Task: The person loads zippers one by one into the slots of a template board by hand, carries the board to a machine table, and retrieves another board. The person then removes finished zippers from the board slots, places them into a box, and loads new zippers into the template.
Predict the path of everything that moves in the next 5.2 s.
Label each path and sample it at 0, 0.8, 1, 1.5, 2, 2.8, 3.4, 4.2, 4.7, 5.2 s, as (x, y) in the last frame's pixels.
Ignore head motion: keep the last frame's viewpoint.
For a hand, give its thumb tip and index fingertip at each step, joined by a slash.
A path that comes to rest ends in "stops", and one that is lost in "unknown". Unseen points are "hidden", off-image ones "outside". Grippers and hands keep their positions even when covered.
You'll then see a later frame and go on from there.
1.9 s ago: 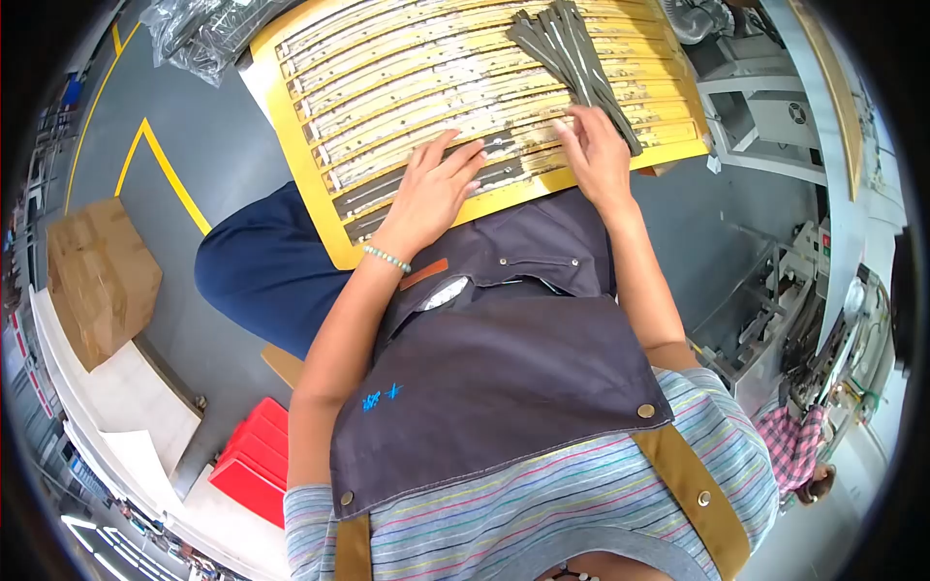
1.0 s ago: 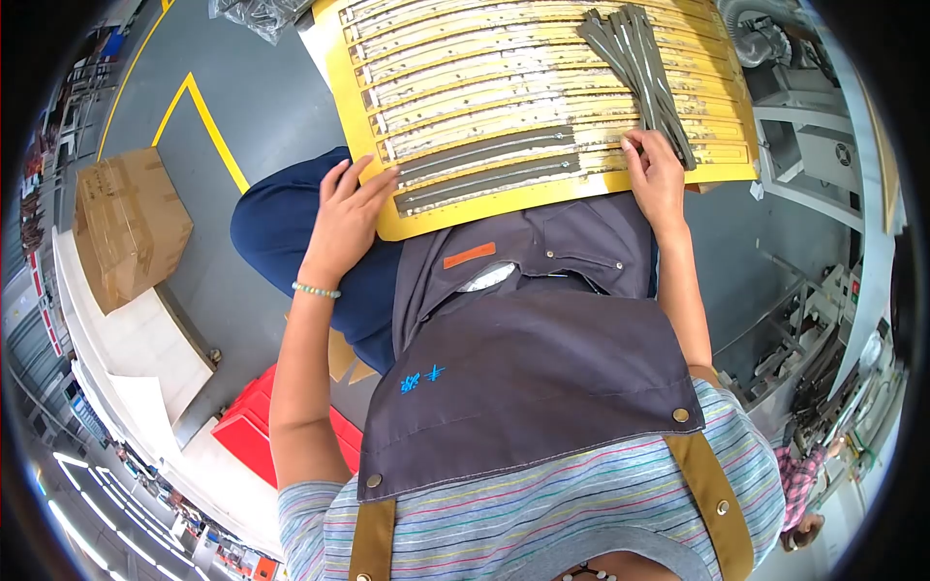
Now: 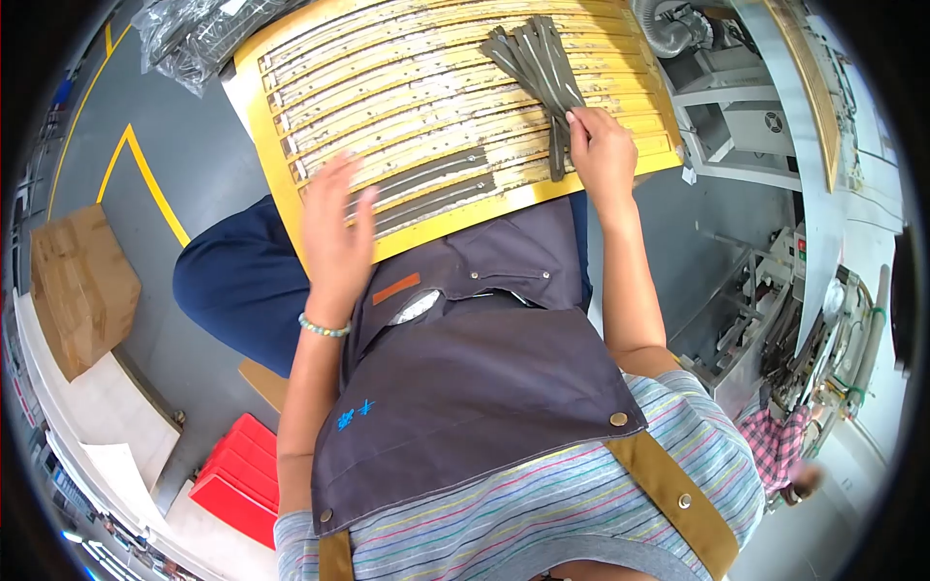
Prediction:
olive green zipper: (559, 99) (364, 223) (375, 250) (341, 174) (340, 171) (374, 155) (373, 155) (327, 166) stops
left hand: (368, 192)/(358, 161) (388, 237)/(400, 201) (358, 259)/(366, 257) (306, 186)/(299, 184) (291, 192)/(267, 186) (314, 185)/(281, 181) (305, 186)/(258, 185) (453, 158)/(470, 135) (451, 173)/(465, 138) (292, 225)/(299, 203)
right hand: (571, 116)/(574, 115) (458, 222)/(450, 202) (479, 226)/(483, 223) (448, 134)/(456, 138) (444, 133)/(455, 134) (448, 130)/(456, 129) (446, 130)/(456, 118) (553, 143)/(557, 131) (501, 133)/(502, 125) (531, 126)/(532, 122)

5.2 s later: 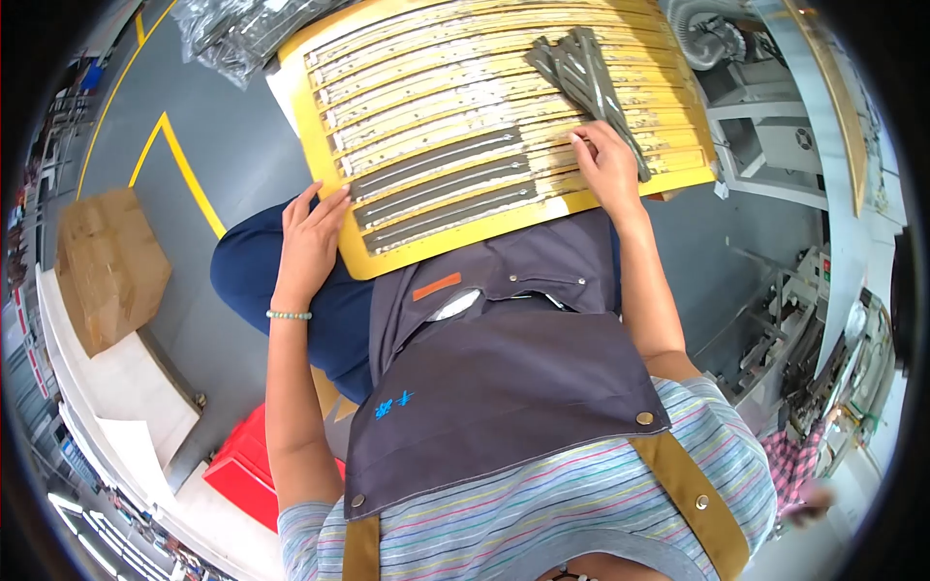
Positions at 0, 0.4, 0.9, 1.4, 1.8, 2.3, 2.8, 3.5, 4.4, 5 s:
olive green zipper: hidden (590, 100) (468, 177) (458, 199) (419, 151) (413, 138) (405, 139) (419, 138) stops
left hand: (337, 221)/(344, 199) (402, 203)/(407, 179) (441, 182)/(458, 165) (417, 198)/(420, 194) (350, 168)/(347, 174) (345, 161)/(338, 172) (333, 156)/(301, 159) (352, 155)/(313, 155) (449, 156)/(457, 129) (494, 145)/(506, 117)
right hand: (574, 137)/(575, 133) (589, 97)/(595, 97) (505, 185)/(505, 201) (504, 217)/(505, 221) (494, 140)/(501, 149) (481, 111)/(490, 117) (474, 115)/(489, 119) (480, 112)/(493, 110) (548, 109)/(566, 101) (574, 158)/(582, 147)

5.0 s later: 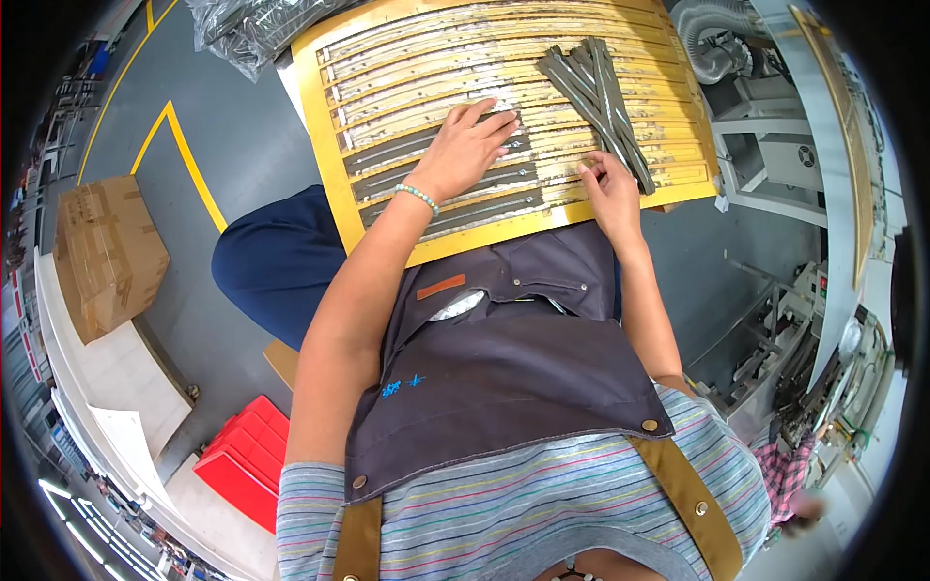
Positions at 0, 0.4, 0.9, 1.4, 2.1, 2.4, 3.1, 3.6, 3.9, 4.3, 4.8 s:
olive green zipper: hidden hidden hidden (601, 115) (469, 213) (439, 193) (408, 111) (407, 113) (417, 111) stops
left hand: (503, 152)/(517, 124) (507, 150)/(522, 124) (370, 181)/(386, 157) (377, 184)/(382, 159) (474, 220)/(469, 197) (385, 206)/(380, 209) (344, 135)/(337, 136) (344, 132)/(317, 125) (354, 129)/(305, 121) stops
right hand: (582, 169)/(590, 158) (578, 166)/(583, 160) (578, 164)/(581, 158) (590, 105)/(596, 105) (494, 208)/(497, 197) (511, 189)/(518, 190) (484, 93)/(493, 97) stops

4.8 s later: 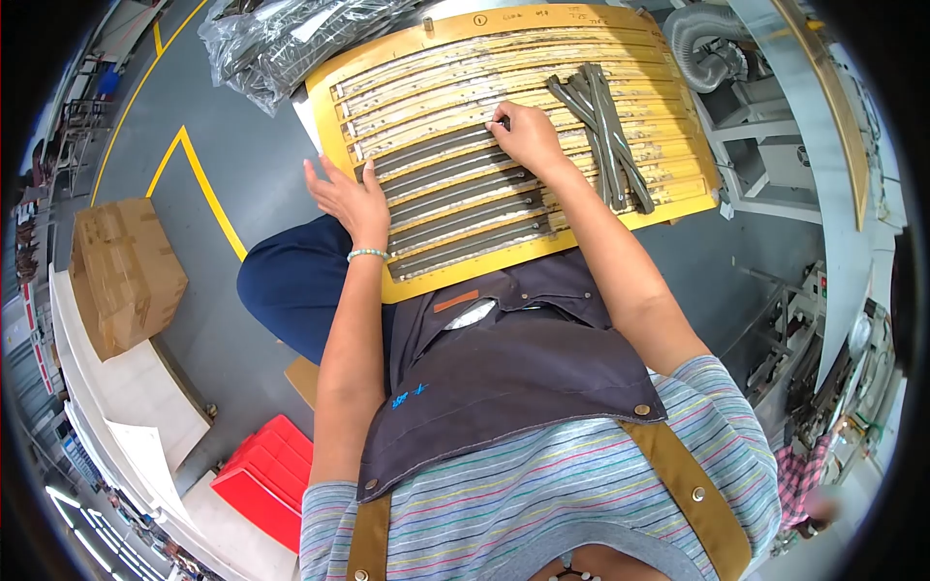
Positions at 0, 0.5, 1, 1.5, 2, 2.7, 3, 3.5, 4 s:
olive green zipper: hidden hidden hidden hidden (612, 130) (465, 217) (448, 199) (447, 227) (403, 133)
left hand: (369, 164)/(327, 153) (477, 162)/(486, 138) (500, 154)/(510, 131) (355, 195)/(365, 177) (421, 190)/(425, 172) (468, 166)/(485, 163) (449, 170)/(457, 166) (414, 229)/(420, 219) (358, 149)/(353, 149)
right hand: (489, 128)/(497, 123) (585, 149)/(598, 138) (611, 182)/(619, 172) (605, 161)/(609, 158) (602, 101)/(610, 103) (491, 188)/(478, 192) (490, 206)/(486, 216) (525, 217)/(525, 215) (488, 108)/(495, 113)

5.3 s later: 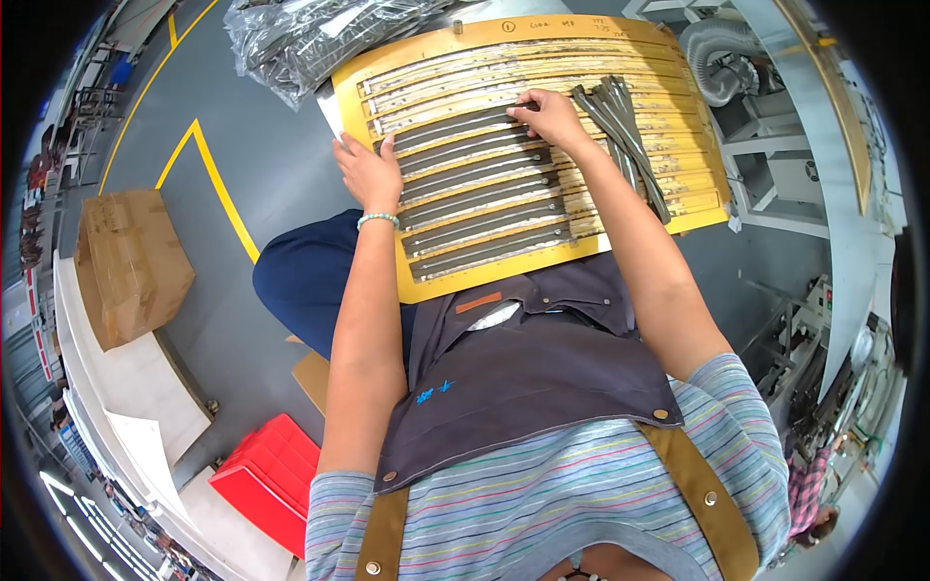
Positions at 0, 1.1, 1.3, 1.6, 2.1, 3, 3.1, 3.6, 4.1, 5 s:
olive green zipper: hidden hidden hidden hidden hidden (628, 133) (627, 133) (488, 168) (439, 106) (434, 103)
left hand: (391, 137)/(340, 136) (389, 138)/(339, 136) (406, 141)/(376, 116) (501, 141)/(510, 119) (472, 144)/(480, 126) (431, 156)/(435, 147) (457, 157)/(462, 147) (456, 165)/(453, 159) (376, 126)/(371, 129) (368, 117)/(330, 118)
right hand: (507, 111)/(515, 110) (508, 111)/(519, 105) (531, 98)/(552, 87) (559, 116)/(566, 109) (561, 113)/(566, 107) (625, 109)/(626, 109) (619, 109)/(617, 110) (526, 174)/(532, 175) (502, 92)/(511, 96) (495, 87)/(507, 92)

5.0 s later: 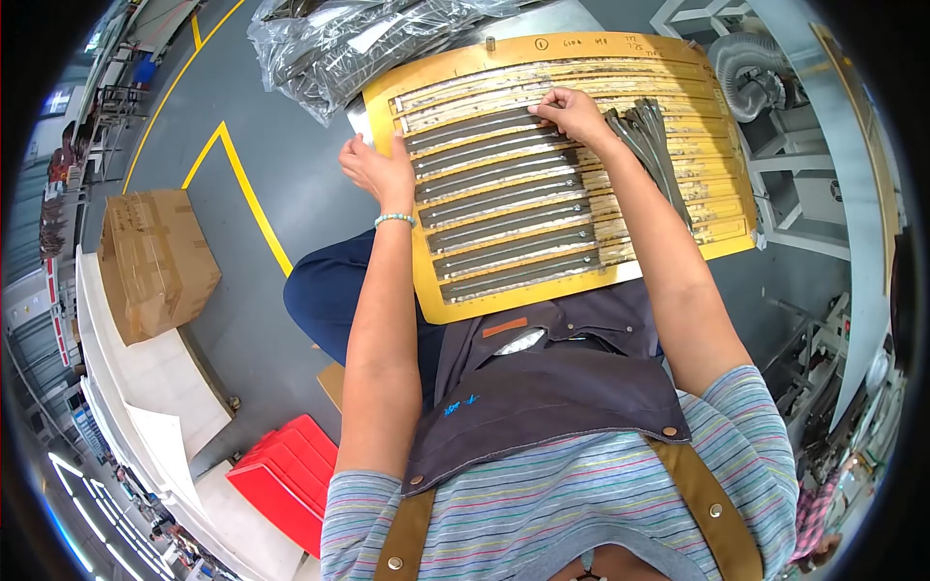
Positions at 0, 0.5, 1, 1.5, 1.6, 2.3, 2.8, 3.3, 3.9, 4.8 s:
olive green zipper: (468, 128) (476, 126) (476, 127) (488, 121) stops
olive green zipper: hidden hidden hidden hidden hidden hidden hidden (660, 157) (593, 136) (513, 196)
right hand: (528, 110)/(541, 114) (532, 108)/(543, 108) (535, 108)/(543, 106) (571, 101)/(581, 92) (588, 100)/(590, 97) (591, 99)/(595, 93) (593, 99)/(596, 93) (659, 116)/(660, 113) (592, 140)/(589, 140) (569, 199)/(571, 191)

